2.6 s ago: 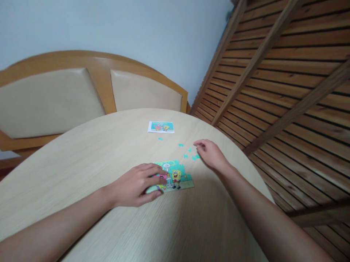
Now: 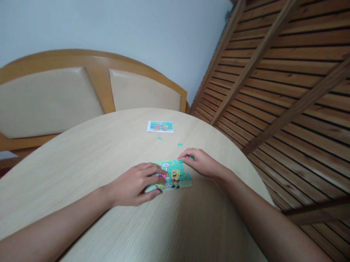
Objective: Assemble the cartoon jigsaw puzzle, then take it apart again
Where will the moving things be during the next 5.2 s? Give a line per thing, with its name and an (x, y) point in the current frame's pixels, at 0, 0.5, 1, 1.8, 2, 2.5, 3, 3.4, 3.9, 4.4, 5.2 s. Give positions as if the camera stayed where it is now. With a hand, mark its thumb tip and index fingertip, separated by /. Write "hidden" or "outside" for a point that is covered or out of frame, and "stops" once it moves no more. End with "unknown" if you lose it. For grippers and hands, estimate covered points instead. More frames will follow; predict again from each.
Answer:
small turquoise puzzle piece: (180, 145) (180, 145) (180, 145) (180, 145) (180, 145) (180, 145) (180, 145) (180, 145) (180, 150) (189, 151) (201, 154)
small turquoise puzzle piece: (189, 150) (189, 150) (189, 150) (189, 150) (184, 152) (179, 160) (178, 160) (178, 160) hidden hidden hidden
small turquoise puzzle piece: (179, 159) (183, 153) (194, 151) stops
right hand: (182, 159)/(178, 161) (184, 155)/(180, 156) (197, 149)/(193, 149) (188, 151)/(188, 149) (184, 152)/(183, 152) (179, 160)/(178, 160) (179, 160)/(178, 160) (179, 160)/(179, 161) (182, 154)/(177, 150) (188, 157)/(186, 152) (202, 154)/(200, 156)

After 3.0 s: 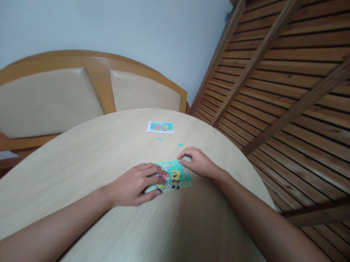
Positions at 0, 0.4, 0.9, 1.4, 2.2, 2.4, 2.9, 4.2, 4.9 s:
small turquoise puzzle piece: (180, 145) (180, 145) (180, 150) (189, 151) (201, 155) (200, 154) (193, 160) stops
small turquoise puzzle piece: (194, 159) (194, 159) (194, 159) (194, 159) (194, 159) (194, 159) (196, 158) (180, 158) (179, 160)
right hand: (179, 160)/(178, 161) (179, 161)/(179, 161) (182, 154)/(177, 151) (188, 158)/(186, 152) (202, 155)/(200, 156) (201, 155)/(198, 155) (203, 159)/(197, 157) (183, 159)/(180, 159) (182, 159)/(180, 160)

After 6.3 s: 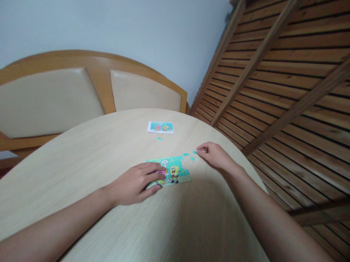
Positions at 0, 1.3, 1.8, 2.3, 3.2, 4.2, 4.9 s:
small turquoise puzzle piece: (160, 138) (160, 139) (181, 150) hidden hidden hidden hidden
small turquoise puzzle piece: (186, 154) hidden hidden (184, 161) (184, 163) (179, 161) (179, 162)
left hand: (159, 187)/(167, 179) (157, 177)/(160, 179) (143, 153)/(147, 155) (158, 187)/(168, 181) (159, 192)/(171, 183) stops
right hand: (197, 151)/(197, 151) (162, 141)/(161, 138) (185, 150)/(180, 151) (187, 162)/(181, 164) (184, 166)/(184, 163) (180, 160)/(180, 162) (181, 161)/(179, 162)

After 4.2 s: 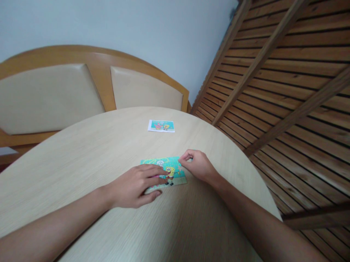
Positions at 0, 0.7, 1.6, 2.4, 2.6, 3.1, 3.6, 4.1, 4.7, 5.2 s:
cartoon jigsaw puzzle: (164, 172) (164, 172) (164, 172) (164, 172) (164, 172) (164, 172) (164, 172) (168, 178) (176, 186) (175, 186)
small turquoise puzzle piece: hidden hidden (195, 151) (195, 151) (195, 151) (195, 151) (193, 153) (191, 155) (167, 158) (166, 156)
small turquoise puzzle piece: hidden hidden (199, 160) (183, 163) (182, 165) (181, 165) hidden hidden hidden hidden
small turquoise puzzle piece: hidden hidden (194, 159) hidden hidden hidden (185, 160) hidden hidden hidden
left hand: (159, 194)/(171, 183) (159, 193)/(170, 184) (159, 193)/(171, 183) (159, 193)/(171, 184) (159, 193)/(171, 184) (159, 193)/(171, 183) (159, 193)/(171, 183) (159, 197)/(173, 192) (160, 182)/(170, 177) (156, 175)/(165, 160)
right hand: (181, 160)/(181, 162) (182, 161)/(180, 162) (196, 164)/(199, 161) (183, 163)/(182, 164) (182, 165)/(180, 166) (182, 165)/(180, 167) (187, 160)/(183, 161) (191, 153)/(190, 150) (176, 161)/(169, 156) (169, 170)/(165, 156)

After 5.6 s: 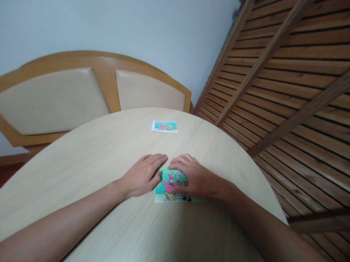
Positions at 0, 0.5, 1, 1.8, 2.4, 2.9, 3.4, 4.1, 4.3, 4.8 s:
cartoon jigsaw puzzle: (179, 185) (194, 167) (190, 169) (184, 174) (181, 178) (182, 178) (181, 178) (183, 177) (183, 176) (186, 167)
small turquoise puzzle piece: (166, 157) (161, 159) (162, 165) (163, 165) (164, 169) (164, 169) (163, 168) (159, 167) (157, 166) (154, 165)
left hand: (160, 173)/(169, 160) (156, 164)/(160, 158) (161, 170)/(163, 168) (160, 169)/(164, 172) (162, 170)/(165, 171) (162, 169)/(165, 170) (161, 169)/(164, 168) (162, 175)/(167, 175) (163, 175)/(167, 173) (154, 167)/(156, 157)
right hand: (170, 191)/(167, 170) (188, 172)/(183, 159) (183, 172)/(178, 160) (179, 177)/(173, 164) (175, 185)/(168, 168) (176, 185)/(170, 168) (176, 185)/(170, 168) (177, 184)/(174, 167) (178, 182)/(174, 166) (180, 171)/(177, 159)

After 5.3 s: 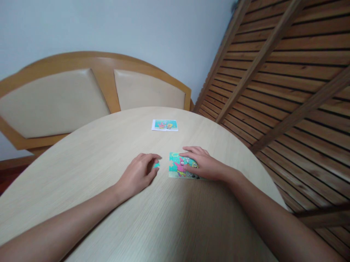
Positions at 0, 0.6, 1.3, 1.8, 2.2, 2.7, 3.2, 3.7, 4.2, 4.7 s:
cartoon jigsaw puzzle: (188, 165) (182, 171) (181, 172) (181, 172) (180, 170) (179, 168) (176, 167) (177, 161) (177, 161) (197, 148)
left hand: (156, 167)/(160, 159) (163, 166)/(165, 163) (163, 168)/(166, 165) (161, 169)/(165, 165) (164, 171)/(165, 171) (164, 174)/(165, 169) (165, 178)/(172, 166) (163, 171)/(167, 158) (159, 162)/(161, 152) (157, 160)/(159, 153)
right hand: (182, 168)/(179, 156) (176, 175)/(173, 161) (175, 176)/(171, 162) (175, 176)/(171, 162) (176, 171)/(170, 159) (175, 169)/(169, 159) (181, 173)/(176, 155) (188, 158)/(182, 151) (171, 175)/(168, 162) (175, 170)/(183, 156)

